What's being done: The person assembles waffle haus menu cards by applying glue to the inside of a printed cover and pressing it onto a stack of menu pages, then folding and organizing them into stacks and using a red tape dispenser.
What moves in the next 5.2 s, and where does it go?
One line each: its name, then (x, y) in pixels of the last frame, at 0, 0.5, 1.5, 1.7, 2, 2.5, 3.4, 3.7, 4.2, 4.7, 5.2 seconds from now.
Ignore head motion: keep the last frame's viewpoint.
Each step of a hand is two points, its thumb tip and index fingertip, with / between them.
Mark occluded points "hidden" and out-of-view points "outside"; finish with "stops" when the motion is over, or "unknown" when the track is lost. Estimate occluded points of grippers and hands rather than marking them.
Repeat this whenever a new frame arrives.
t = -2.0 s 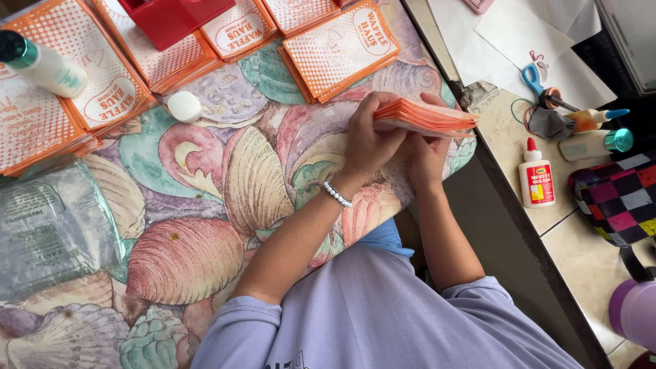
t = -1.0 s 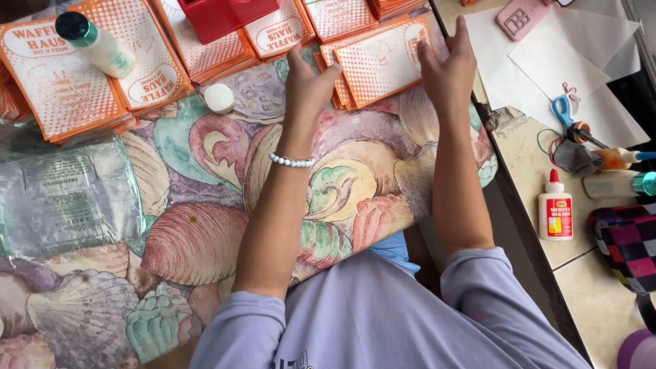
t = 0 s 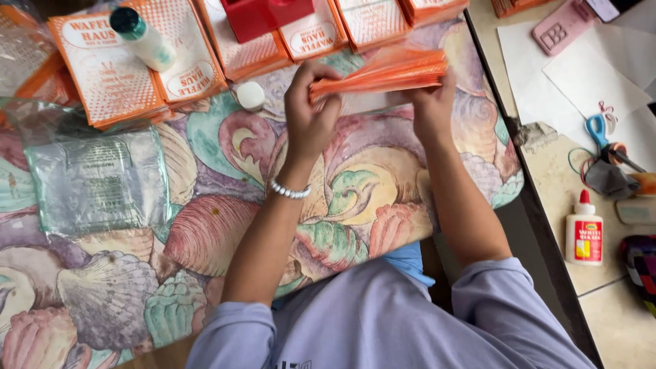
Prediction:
stack of orange Waffle Haus cards: (379, 76) (356, 89) (355, 85) (357, 89) (359, 94) (332, 86) (329, 93) (326, 103) (325, 98) (324, 103) (330, 102)
left hand: (336, 96)/(340, 80) (326, 113)/(313, 76) (334, 115)/(318, 85) (332, 117)/(318, 88) (328, 110)/(319, 109) (319, 111)/(302, 86) (322, 115)/(295, 82) (290, 103)/(300, 61) (291, 96)/(305, 69) (290, 95)/(306, 68) (301, 104)/(311, 70)
right hand: (404, 87)/(415, 66) (396, 106)/(401, 39) (327, 131)/(321, 85) (342, 123)/(326, 70) (339, 108)/(339, 95) (348, 93)/(350, 85) (340, 109)/(357, 72) (344, 106)/(357, 85) (344, 106)/(346, 104) (369, 114)/(359, 96) (368, 114)/(362, 102)

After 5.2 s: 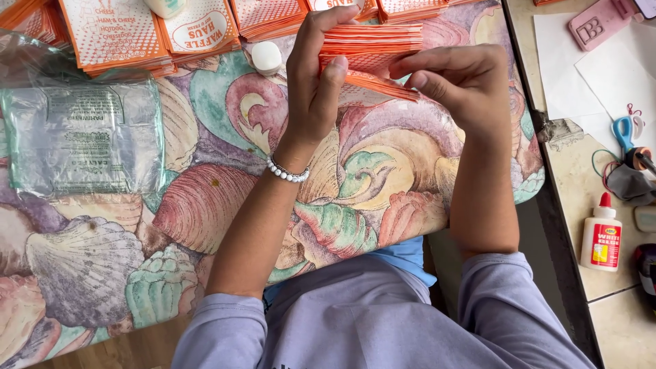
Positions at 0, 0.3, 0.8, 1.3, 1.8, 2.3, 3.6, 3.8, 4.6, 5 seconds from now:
stack of orange Waffle Haus cards: (369, 57) (368, 61) (369, 69) (332, 148) (373, 148) stops
single orange Waffle Haus card: hidden hidden (436, 71) (434, 175) (426, 208) (430, 213) (428, 208) (422, 214) (446, 173) (449, 178)
left hand: (338, 54)/(354, 13) (337, 52)/(352, 14) (334, 35)/(349, 25) (342, 70)/(325, 70) (412, 205)/(408, 192) (413, 215)/(411, 206) (415, 212)/(412, 206) (414, 205)/(407, 195) (409, 245)/(415, 243) (421, 219)/(412, 223)
right hand: (409, 77)/(400, 65) (400, 118)/(395, 83) (479, 56)/(494, 55) (468, 191)/(486, 193) (439, 207)/(461, 188) (452, 207)/(464, 207) (442, 203)/(539, 161) (439, 201)/(536, 156) (497, 207)/(587, 243) (506, 210)/(555, 233)

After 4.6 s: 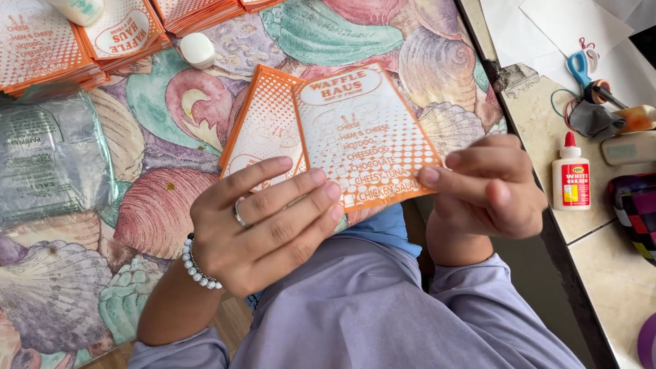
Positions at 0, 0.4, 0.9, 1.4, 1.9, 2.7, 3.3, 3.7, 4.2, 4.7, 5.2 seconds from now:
stack of orange Waffle Haus cards: (266, 125) (266, 125) (266, 125) (266, 125) (266, 125) (266, 125) (280, 138) (289, 138) (278, 138) (270, 158) (272, 164)
single orange Waffle Haus card: (364, 137) (369, 142) (348, 172) (358, 174) (346, 175) (348, 148) (382, 121) (405, 116) (331, 136) hidden hidden
left hand: (333, 216)/(341, 214) (345, 188)/(339, 193) (333, 210)/(348, 188) (341, 170)/(340, 169) (343, 164)/(325, 164) (309, 107)/(303, 116) (278, 133)/(230, 91) (298, 137)/(270, 111) (301, 135)/(284, 121) (295, 191)/(271, 113) (320, 160)/(268, 118)
right hand: (433, 164)/(504, 183) (439, 166)/(476, 179) (403, 177)/(472, 133) (385, 169)/(459, 106) (375, 152)/(453, 73) (361, 86)/(384, 31) (401, 88)/(420, 52) (438, 93)/(469, 46) (348, 128)/(388, 81) (319, 132)/(343, 61) (315, 155)/(326, 80)

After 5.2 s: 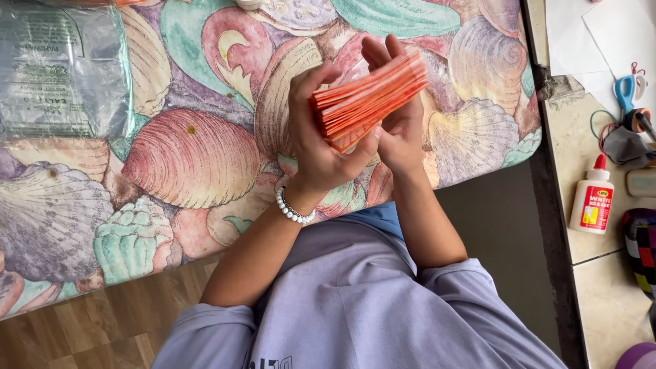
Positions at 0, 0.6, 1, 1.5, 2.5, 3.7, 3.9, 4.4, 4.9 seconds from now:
stack of orange Waffle Haus cards: (367, 99) (363, 103) (368, 96) (374, 107) (373, 115) (380, 105) (397, 97) (396, 96) (390, 90)
left hand: (369, 126)/(327, 68) (371, 146)/(314, 83) (382, 139)/(345, 91) (382, 129)/(363, 108) (372, 127)/(368, 124) (352, 91)/(357, 69) (357, 71)/(366, 58) (362, 65)/(366, 73) (340, 55)/(357, 61)
right hand: (364, 121)/(391, 43) (360, 121)/(393, 53) (400, 140)/(469, 31) (395, 129)/(445, 34) (388, 138)/(446, 35) (402, 111)/(432, 33) (401, 82)/(432, 11) (404, 74)/outside (387, 98)/(425, 15)

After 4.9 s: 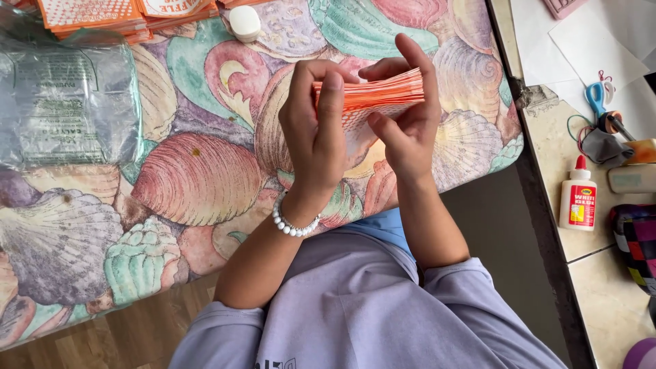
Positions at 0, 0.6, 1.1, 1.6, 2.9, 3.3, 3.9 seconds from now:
stack of orange Waffle Haus cards: (367, 103) (352, 108) (348, 98) (354, 92) (298, 110) (298, 110) (269, 89)
red tape dispenser: hidden hidden hidden hidden hidden outside (387, 60)
left hand: (327, 78)/(343, 82) (317, 121)/(326, 98) (324, 135)/(319, 104) (328, 130)/(326, 118) (267, 109)/(269, 101) (266, 109)/(266, 105) (230, 92)/(228, 89)
right hand: (372, 112)/(400, 41) (359, 124)/(367, 90) (351, 118)/(364, 86) (358, 116)/(360, 91) unknown

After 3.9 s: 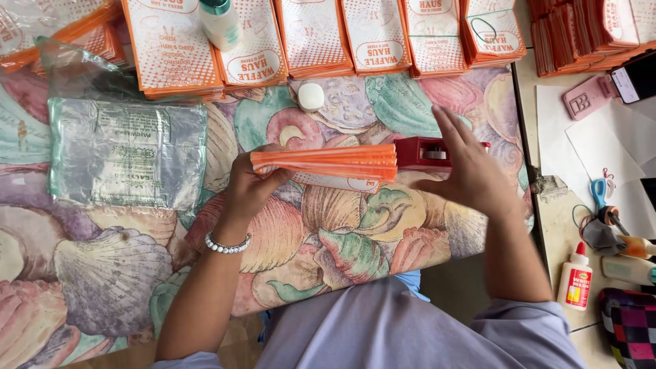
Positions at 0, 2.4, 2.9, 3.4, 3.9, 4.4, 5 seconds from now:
stack of orange Waffle Haus cards: (328, 166) (344, 21) stops
red tape dispenser: (436, 154) (436, 154) (436, 154) (428, 153) (415, 61) outside (341, 6)
left hand: (296, 168)/(295, 165) (323, 64)/(314, 27) (323, 64)/(313, 31) unknown

